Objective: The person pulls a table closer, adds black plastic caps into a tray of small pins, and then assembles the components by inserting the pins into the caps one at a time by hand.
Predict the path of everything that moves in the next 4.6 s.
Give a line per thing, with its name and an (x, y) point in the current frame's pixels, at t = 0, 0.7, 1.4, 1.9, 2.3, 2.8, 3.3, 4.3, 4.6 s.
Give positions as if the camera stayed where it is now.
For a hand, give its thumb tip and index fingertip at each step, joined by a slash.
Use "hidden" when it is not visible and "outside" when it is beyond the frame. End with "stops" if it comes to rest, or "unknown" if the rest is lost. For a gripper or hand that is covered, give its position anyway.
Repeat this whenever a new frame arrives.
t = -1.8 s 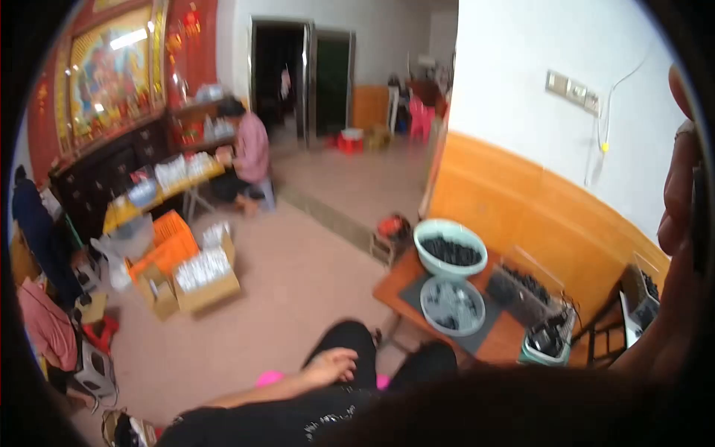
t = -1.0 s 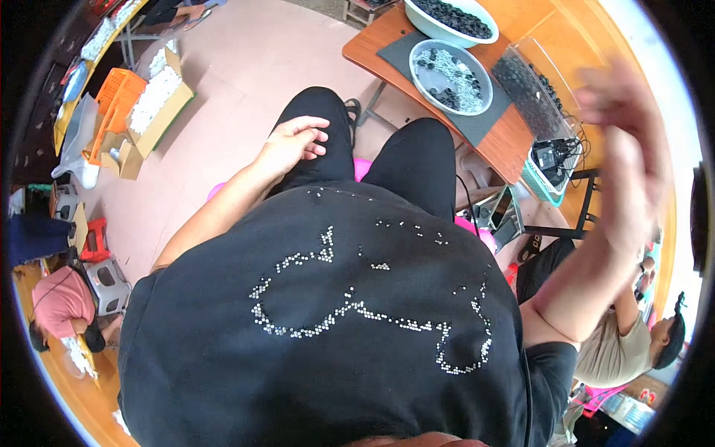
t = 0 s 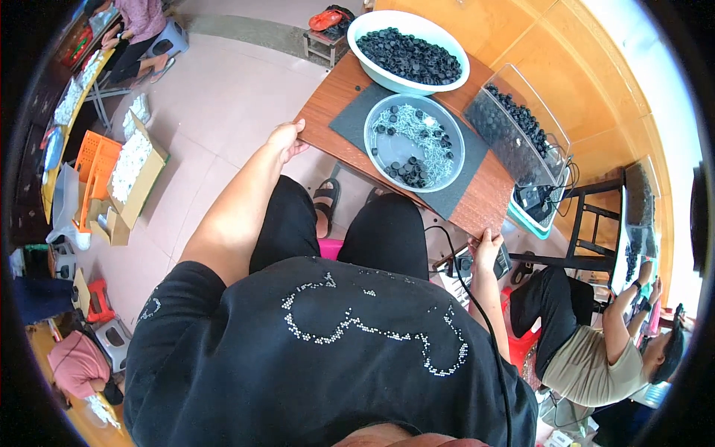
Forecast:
round translucent tray of pins: (414, 143) (414, 143) (414, 143) (414, 143) (414, 143) (413, 141) (386, 160) (393, 150) (396, 150)
handful of black plastic caps: hidden hidden (384, 54) (429, 69) (425, 136) (381, 163) stops
left hand: (306, 115)/(311, 120) (304, 138)/(306, 138) (313, 162)/(323, 160) (313, 157)/(324, 157) (305, 157)/(316, 156) (309, 162)/(318, 159) (318, 176)/(328, 171) (329, 184)/(338, 174) (325, 190)/(336, 182)
right hand: (491, 226)/(495, 225) (506, 194)/(521, 184) (389, 62)/(400, 49) (435, 53)/(435, 49) (422, 133)/(427, 121) (458, 151)/(467, 140) (430, 180)/(433, 171) (423, 154)/(424, 152) (431, 150)/(432, 147)

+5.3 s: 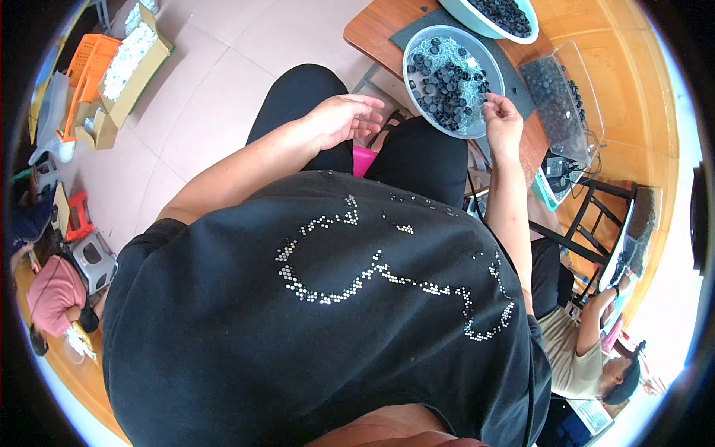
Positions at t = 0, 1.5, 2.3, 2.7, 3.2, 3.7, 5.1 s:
small metal pin: hidden (449, 105) (456, 101) (459, 102) (468, 99) (509, 105) (474, 95)
left hand: (373, 104)/(385, 103) (450, 95)/(450, 98) (458, 103)/(456, 106) (450, 99)/(447, 101) (447, 104)/(444, 101) (443, 93)/(446, 84) (462, 73)/(466, 76)
right hand: (488, 101)/(488, 94) (459, 102)/(456, 102) (466, 99)/(462, 95) (463, 101)/(462, 97) (478, 100)/(473, 98) (520, 102)/(514, 101) (483, 96)/(481, 89)

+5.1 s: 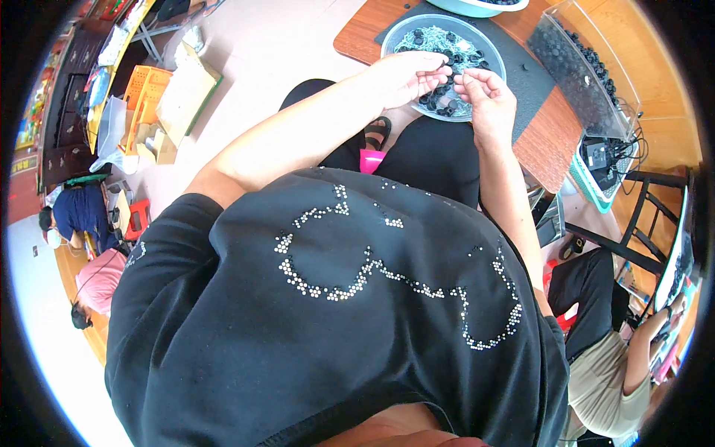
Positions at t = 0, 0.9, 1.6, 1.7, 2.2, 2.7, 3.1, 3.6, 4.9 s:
small black plastic cap: (449, 70) (450, 76) (447, 81) (446, 80) (429, 65) (433, 74) (442, 72) (446, 76) (449, 82)
left hand: (440, 55)/(449, 58) (448, 75)/(457, 66) (447, 82)/(456, 73) (445, 82)/(453, 74) (429, 67)/(434, 61) (432, 73)/(437, 67) (437, 69)/(443, 66) (441, 67)/(449, 64) (443, 69)/(451, 75)
right hand: (469, 73)/(467, 68) (463, 77)/(463, 72) (460, 81)/(459, 77) (459, 80)/(457, 73) (479, 84)/(480, 72) (451, 95)/(450, 87) (455, 79)/(454, 73) (448, 83)/(452, 72) (457, 74)/(457, 67)

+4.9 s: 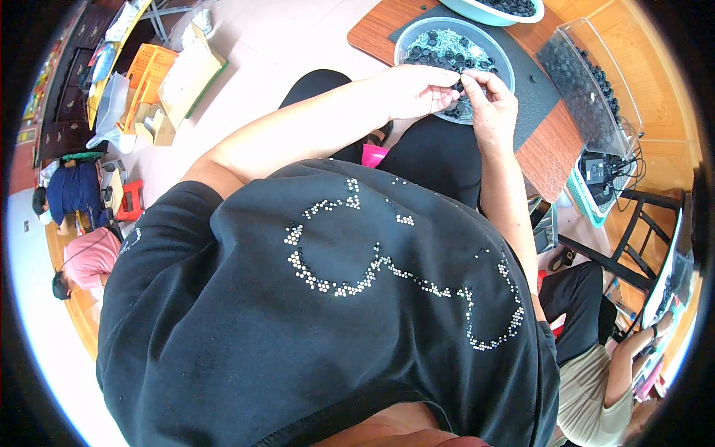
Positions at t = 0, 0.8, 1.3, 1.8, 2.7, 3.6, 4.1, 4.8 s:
small black plastic cap: (459, 84) (461, 71) (464, 75) (459, 60) (468, 66) (464, 72) (461, 79) (460, 81)
left hand: (454, 70)/(461, 78) (452, 59)/(466, 60) (455, 64)/(466, 63) (447, 47)/(463, 48) (455, 54)/(470, 55) (461, 57)/(474, 60) (464, 64)/(477, 66) (457, 66)/(465, 75)

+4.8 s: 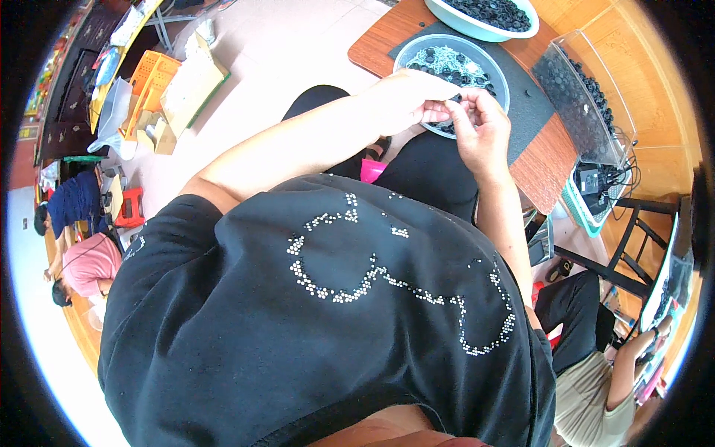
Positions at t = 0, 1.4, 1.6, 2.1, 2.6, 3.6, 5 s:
left hand: (452, 84)/(461, 92) (412, 98)/(424, 99) (415, 100)/(427, 100) (426, 104)/(440, 101) (429, 100)/(441, 99) (450, 90)/(458, 95) (441, 80)/(450, 85)
right hand: (452, 102)/(461, 95) (472, 100)/(474, 98) (461, 111)/(467, 110) (462, 111)/(467, 107) (462, 108)/(468, 107) (460, 91)/(461, 90) (455, 92)/(457, 90)

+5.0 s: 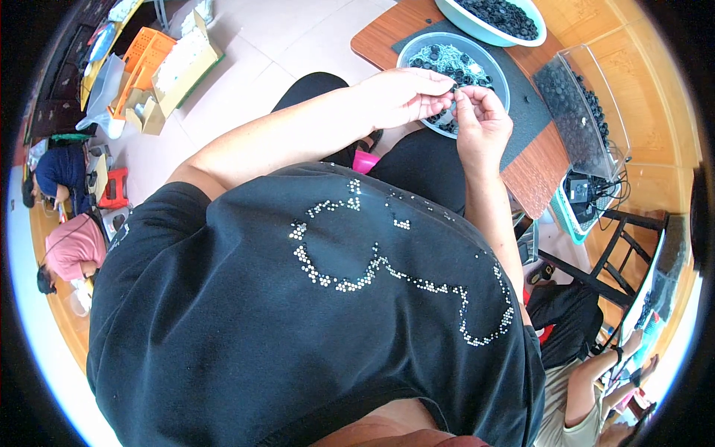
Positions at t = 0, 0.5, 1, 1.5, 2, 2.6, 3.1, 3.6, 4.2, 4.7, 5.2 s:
small black plastic cap: (454, 88) (449, 89) (448, 95) (454, 84) (458, 79) (492, 93) (493, 86) (495, 87) (478, 86) stops
left hand: (447, 78)/(455, 84) (442, 78)/(452, 85) (442, 87)/(449, 95) (443, 77)/(449, 79) (449, 76)/(458, 84) (449, 115)/(448, 104) (447, 106)/(450, 98) (458, 96)/(461, 93) (466, 62)/(473, 68) stops
right hand: (461, 91)/(462, 89) (457, 92)/(456, 85) (456, 92)/(456, 90) (465, 90)/(465, 81) (464, 88)/(466, 81) (511, 89)/(508, 86) (497, 88)/(504, 81) (494, 89)/(504, 82) (477, 92)/(484, 84) stops

